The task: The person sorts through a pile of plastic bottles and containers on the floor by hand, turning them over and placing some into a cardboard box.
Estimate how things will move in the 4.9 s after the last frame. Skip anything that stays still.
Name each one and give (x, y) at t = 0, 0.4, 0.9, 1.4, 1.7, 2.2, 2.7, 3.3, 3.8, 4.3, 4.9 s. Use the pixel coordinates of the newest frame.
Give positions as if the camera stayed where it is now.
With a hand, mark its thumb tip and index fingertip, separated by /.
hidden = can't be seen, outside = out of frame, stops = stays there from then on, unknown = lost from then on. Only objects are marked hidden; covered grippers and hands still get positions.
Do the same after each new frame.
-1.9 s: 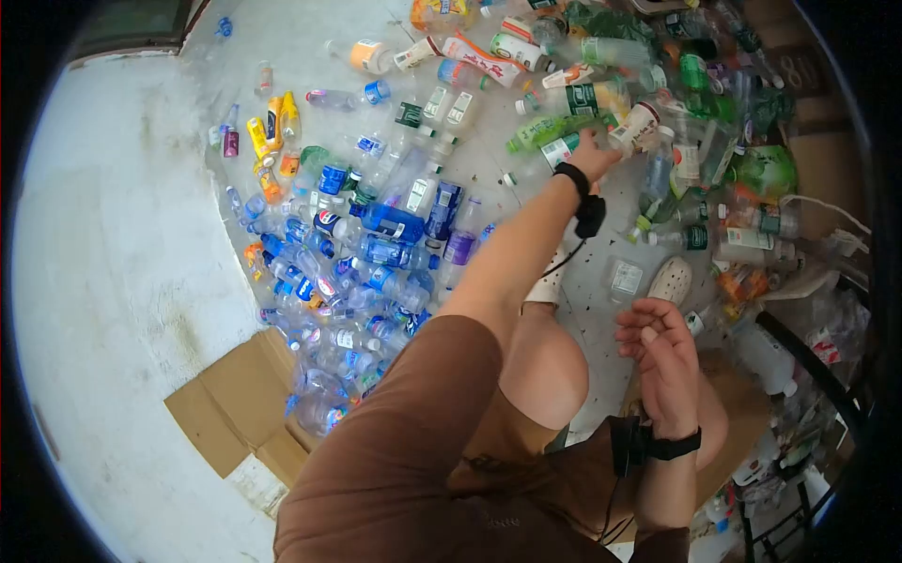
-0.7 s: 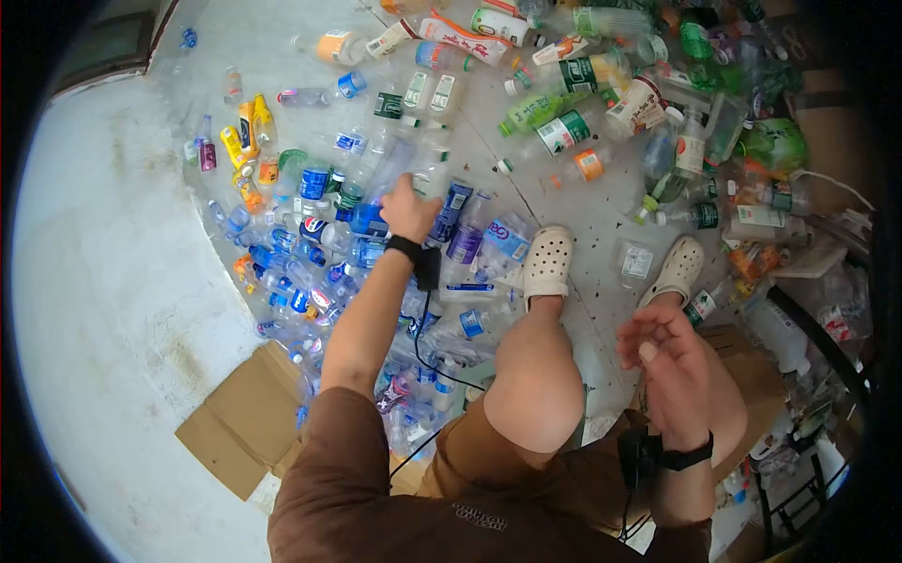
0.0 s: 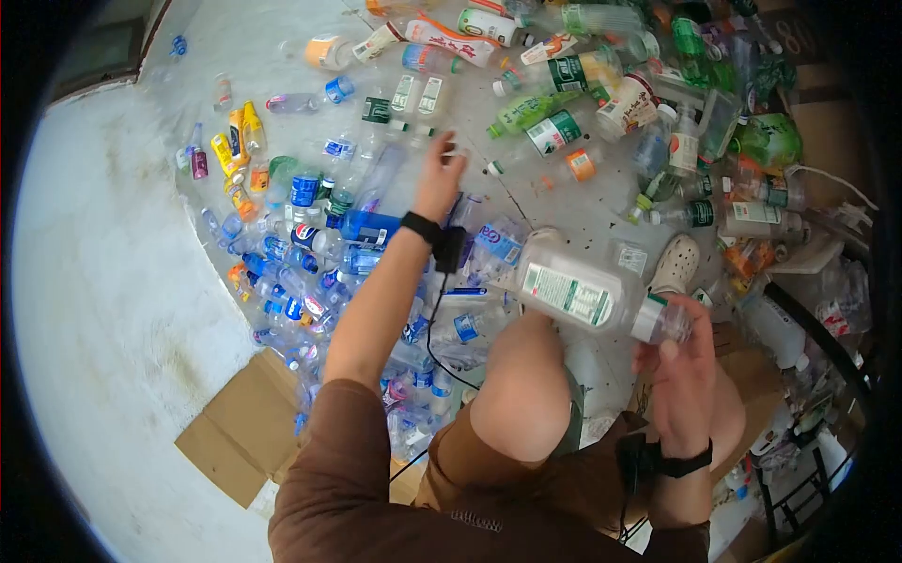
clear square bottle with white and green label: (585, 293) (603, 291) (639, 351) (726, 487) (676, 472) (676, 450) (676, 445) (675, 434) stops
clear square bottle with white and green label: (431, 99) (433, 100) (426, 164) (386, 370) (387, 369) (360, 398) (371, 490) outside (692, 480) (687, 445) (700, 439)
left hand: (471, 161)/(454, 134) (441, 145)/(423, 138) (418, 222)/(420, 225) (377, 403)/(386, 391) (375, 408)/(384, 391) (359, 431)/(366, 415) (372, 512)/(365, 477) outside outside/(536, 559) (478, 559)/(483, 543) (457, 550)/(455, 538)
right hand: (658, 344)/(672, 301) (674, 343)/(678, 301) (688, 378)/(700, 333) (713, 526)/(719, 509) (673, 495)/(668, 492) (669, 467)/(659, 460) (668, 473)/(666, 463) outside (687, 495)/(689, 485) (680, 452)/(678, 449) (689, 453)/(687, 441)

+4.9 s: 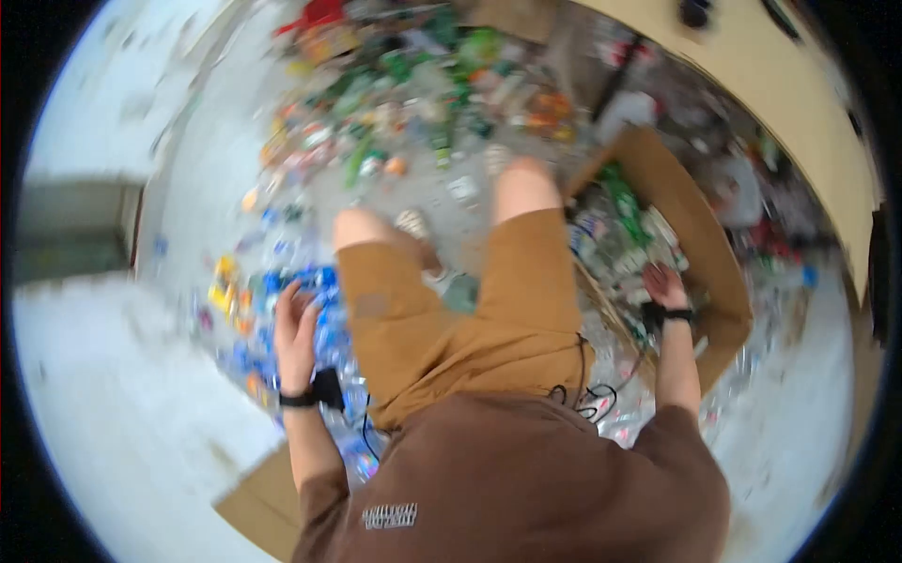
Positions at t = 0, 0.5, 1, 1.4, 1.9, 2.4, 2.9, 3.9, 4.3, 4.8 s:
clear water bottle with green and white label: (369, 167) (369, 167) (369, 167) (369, 167) (372, 169) (328, 163) (417, 241) (659, 341) (650, 336) (651, 335)
left hand: (313, 309)/(300, 283) (307, 342)/(295, 325) (326, 302)/(319, 290) (358, 225)/(351, 219) (366, 204)/(357, 202) (308, 211)/(304, 206) (319, 283)/(309, 255) (315, 277)/(306, 253) (309, 279)/(300, 256) (309, 290)/(301, 271)
right hand: (664, 265)/(654, 261) (603, 207)/(589, 195) (407, 156)/(398, 157) (386, 145)/(382, 148) (395, 135)/(393, 140) (399, 144)/(398, 144) (489, 247)/(493, 195) (684, 357)/(675, 365) (673, 348)/(669, 355) (641, 253)/(636, 242)

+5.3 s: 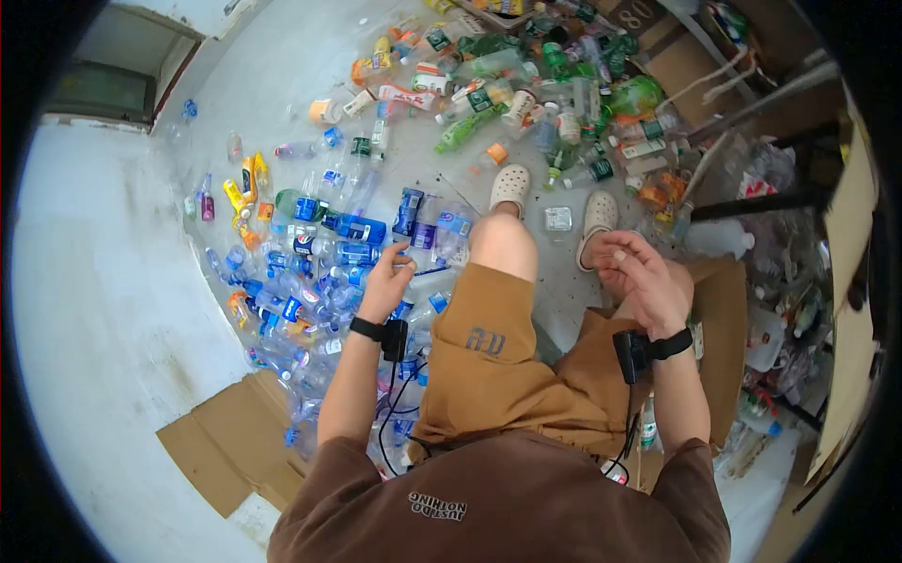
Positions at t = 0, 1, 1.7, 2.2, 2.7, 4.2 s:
light green tea bottle: (464, 129) (465, 132) (457, 162) (623, 344) (692, 421) (683, 400)
left hand: (411, 266)/(405, 247) (446, 152)/(437, 147) (388, 204)/(385, 190) (525, 338)/(539, 307) (506, 291)/(512, 259) (422, 257)/(425, 244)
right hand: (621, 251)/(610, 237) (574, 176)/(566, 171) (601, 215)/(594, 199) (677, 389)/(698, 343) (685, 442)/(680, 434) (654, 282)/(639, 266)

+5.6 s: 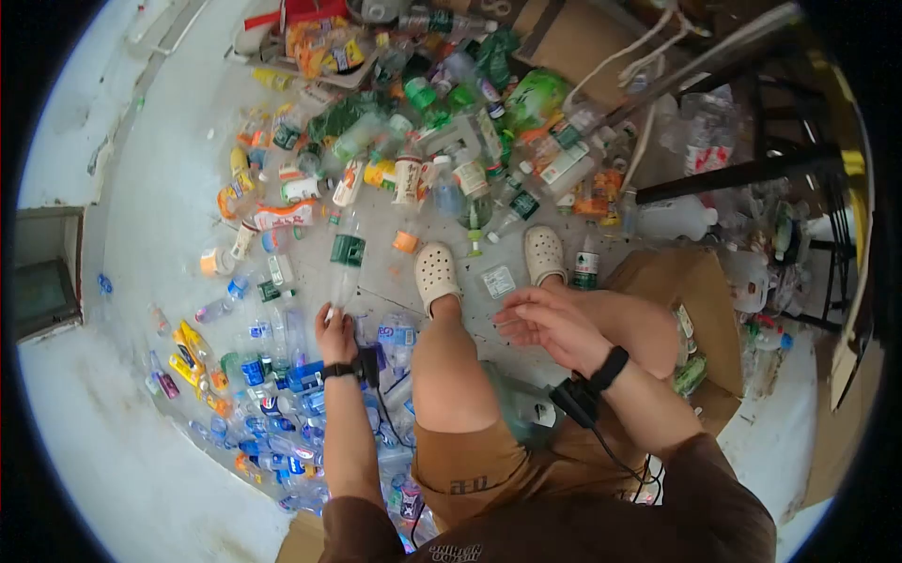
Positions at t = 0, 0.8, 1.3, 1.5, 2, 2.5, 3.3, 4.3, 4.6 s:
clear water bottle with dark green label: (347, 255) (628, 475) (697, 408) (697, 422) (703, 409) hidden hidden hidden hidden
green soda bottle with yellow cap: (423, 96) (423, 96) (423, 96) (423, 96) (423, 96) (423, 96) (423, 96) (420, 94) (416, 129)
left hand: (338, 309)/(329, 302) (484, 546)/(459, 526) (464, 530)/(454, 503) (462, 527)/(450, 500) (458, 526)/(444, 500) (417, 510)/(399, 486) (387, 369)/(380, 347) (435, 118)/(427, 125) (407, 159)/(410, 163)
right hand: (520, 308)/(508, 304) (686, 487)/(698, 444) (701, 427)/(690, 422) (696, 436)/(686, 431) (699, 425)/(685, 415) (712, 403)/(698, 387) (538, 296)/(520, 293) (537, 260)/(521, 258) (531, 256)/(516, 254)

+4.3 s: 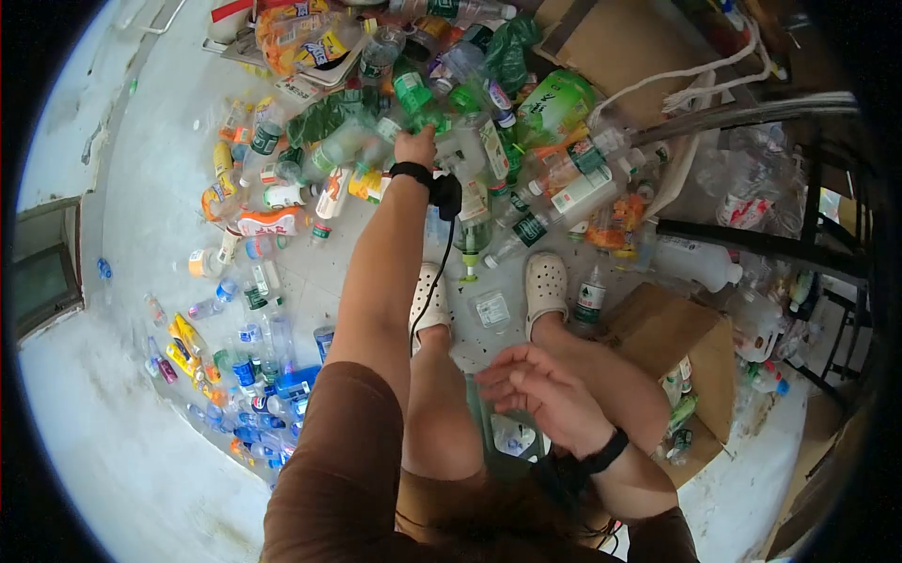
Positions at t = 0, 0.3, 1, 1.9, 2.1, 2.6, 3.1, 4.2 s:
green soda bottle with yellow cap: (413, 96) (394, 161) outside (665, 476) (671, 461) (670, 452) (686, 387) hidden
left hand: (431, 125)/(422, 130) (384, 196)/(390, 195) outside (369, 543)/(349, 514) (370, 546)/(350, 517) (372, 548)/(352, 521) (359, 545)/(341, 522) (348, 480)/(334, 459)
right hand: (516, 374)/(499, 364) (510, 366)/(494, 357) outside/(660, 524) (673, 467)/(663, 465) (677, 452)/(670, 451) (682, 438)/(670, 439) (693, 392)/(672, 379) (593, 513)/(577, 500)

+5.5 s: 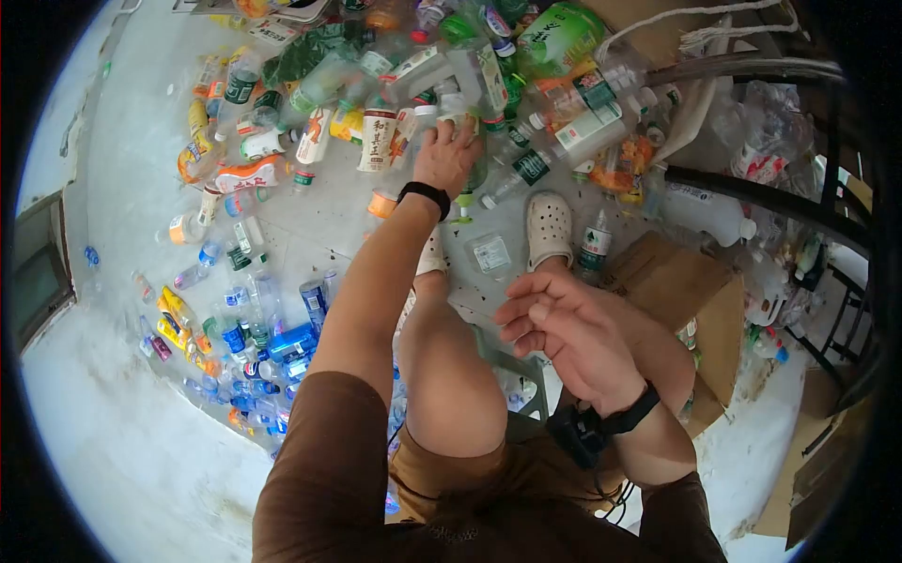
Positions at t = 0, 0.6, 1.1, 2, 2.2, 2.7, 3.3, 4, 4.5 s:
large translucent green pump bottle: (469, 166) (469, 166) (460, 152) (572, 488) (645, 521) (732, 459) (652, 391) (650, 366) (651, 427)
left hand: (462, 157)/(479, 141) (462, 215)/(479, 201) (448, 233)/(467, 221) outside outside (479, 562)/(483, 558) (417, 556)/(410, 548) (393, 550)/(378, 540) (460, 547)/(462, 539)
right hand: (535, 306)/(513, 292) (530, 322)/(508, 306) (524, 321)/(503, 306) (563, 557)/(532, 509) outside (696, 489)/(713, 460) (639, 430)/(661, 402) (627, 387)/(641, 370) (674, 401)/(673, 390)

